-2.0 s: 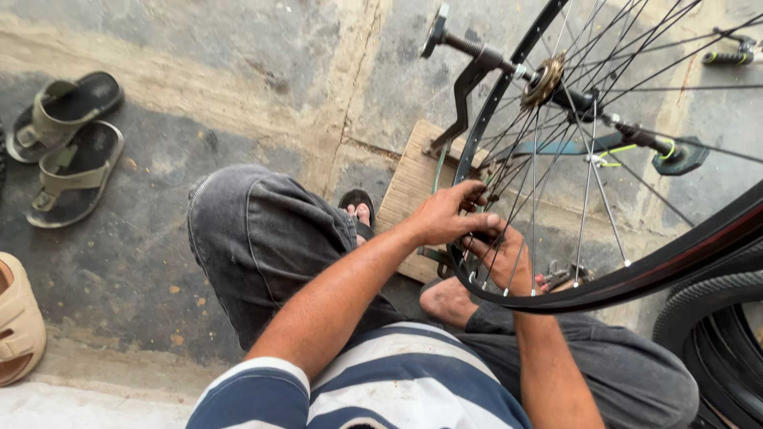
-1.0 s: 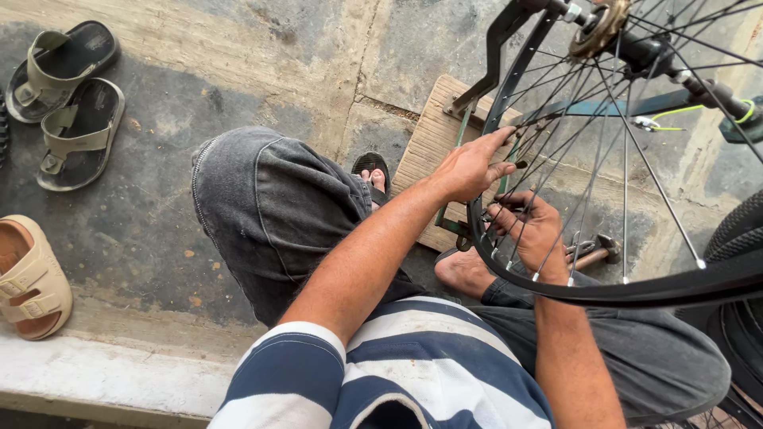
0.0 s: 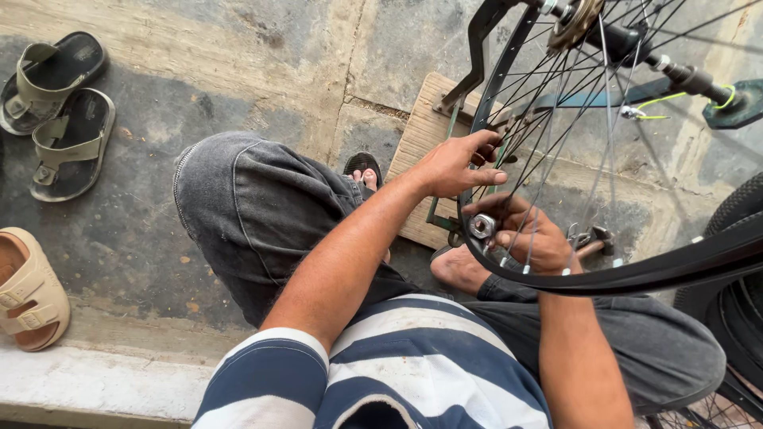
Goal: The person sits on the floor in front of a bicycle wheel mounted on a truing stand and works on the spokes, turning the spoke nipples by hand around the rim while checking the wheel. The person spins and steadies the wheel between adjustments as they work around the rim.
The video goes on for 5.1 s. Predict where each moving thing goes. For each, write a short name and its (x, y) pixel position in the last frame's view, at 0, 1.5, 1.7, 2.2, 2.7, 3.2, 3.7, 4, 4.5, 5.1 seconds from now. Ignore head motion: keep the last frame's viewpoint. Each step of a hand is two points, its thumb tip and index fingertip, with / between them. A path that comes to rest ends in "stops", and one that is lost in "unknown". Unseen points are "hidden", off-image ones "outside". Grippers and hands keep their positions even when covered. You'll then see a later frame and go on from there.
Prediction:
black spoked bicycle wheel without tire: (614, 50) (605, 50) (590, 51) (620, 56) (597, 56) (597, 58) (595, 59) (602, 59) stops
small round metal spoke wrench: (482, 225) (475, 211) (496, 193) (518, 190) (519, 190) (517, 189) (517, 188) (518, 188) (515, 189) (498, 192)
left hand: (502, 178)/(498, 139) (493, 169)/(492, 127) (494, 156)/(485, 119) (493, 286)/(506, 255) (459, 259)/(466, 239) (458, 261)/(466, 240) (454, 259)/(463, 239) (461, 273)/(471, 250) (477, 280)/(483, 255) (461, 275)/(473, 252)
right hand: (496, 235)/(486, 207) (465, 221)/(471, 202) (485, 199)/(488, 183) (507, 191)/(518, 177) (506, 190)/(516, 177) (505, 190)/(516, 175) (504, 189)/(514, 175) (504, 189)/(515, 175) (503, 192)/(514, 177) (486, 199)/(497, 182)

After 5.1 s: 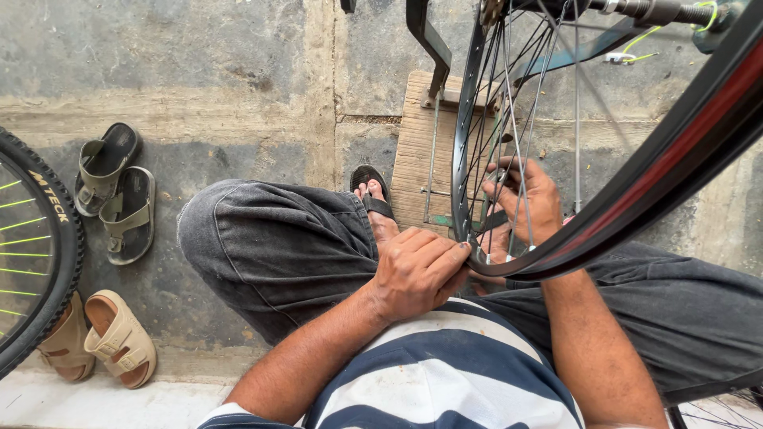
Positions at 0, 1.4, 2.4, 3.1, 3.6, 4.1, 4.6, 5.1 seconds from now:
black spoked bicycle wheel without tire: (554, 12) (551, 7) (549, 17) (551, 18) (550, 16) (550, 19) (557, 13) outside
small round metal spoke wrench: (500, 175) (472, 203) (520, 150) (520, 152) (502, 162) (469, 186) (471, 182) (484, 186)
left hand: (461, 270)/(465, 245) (494, 282)/(485, 261) (455, 259)/(459, 239) (466, 268)/(468, 247) (460, 261)/(462, 240) (466, 269)/(467, 249) (464, 262)/(467, 241) (489, 195)/(495, 175)
right hand: (489, 185)/(497, 165) (469, 214)/(457, 198) (515, 154)/(518, 137) (511, 156)/(517, 138) (494, 170)/(500, 148) (452, 196)/(474, 182) (457, 190)/(475, 176) (482, 193)/(489, 184)

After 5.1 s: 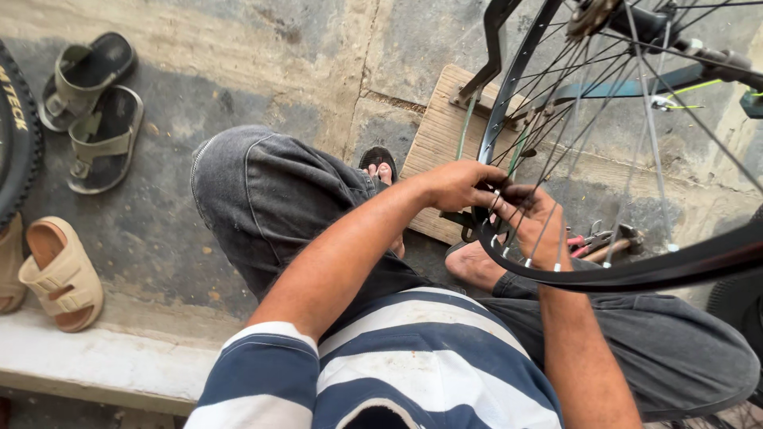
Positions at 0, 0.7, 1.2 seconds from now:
black spoked bicycle wheel without tire: (638, 33) (636, 35) (598, 45)
left hand: (501, 204)/(509, 186) (499, 199)/(497, 173) (500, 173)/(505, 158)
right hand: (495, 200)/(501, 193) (503, 201)/(501, 184) (484, 197)/(484, 181)

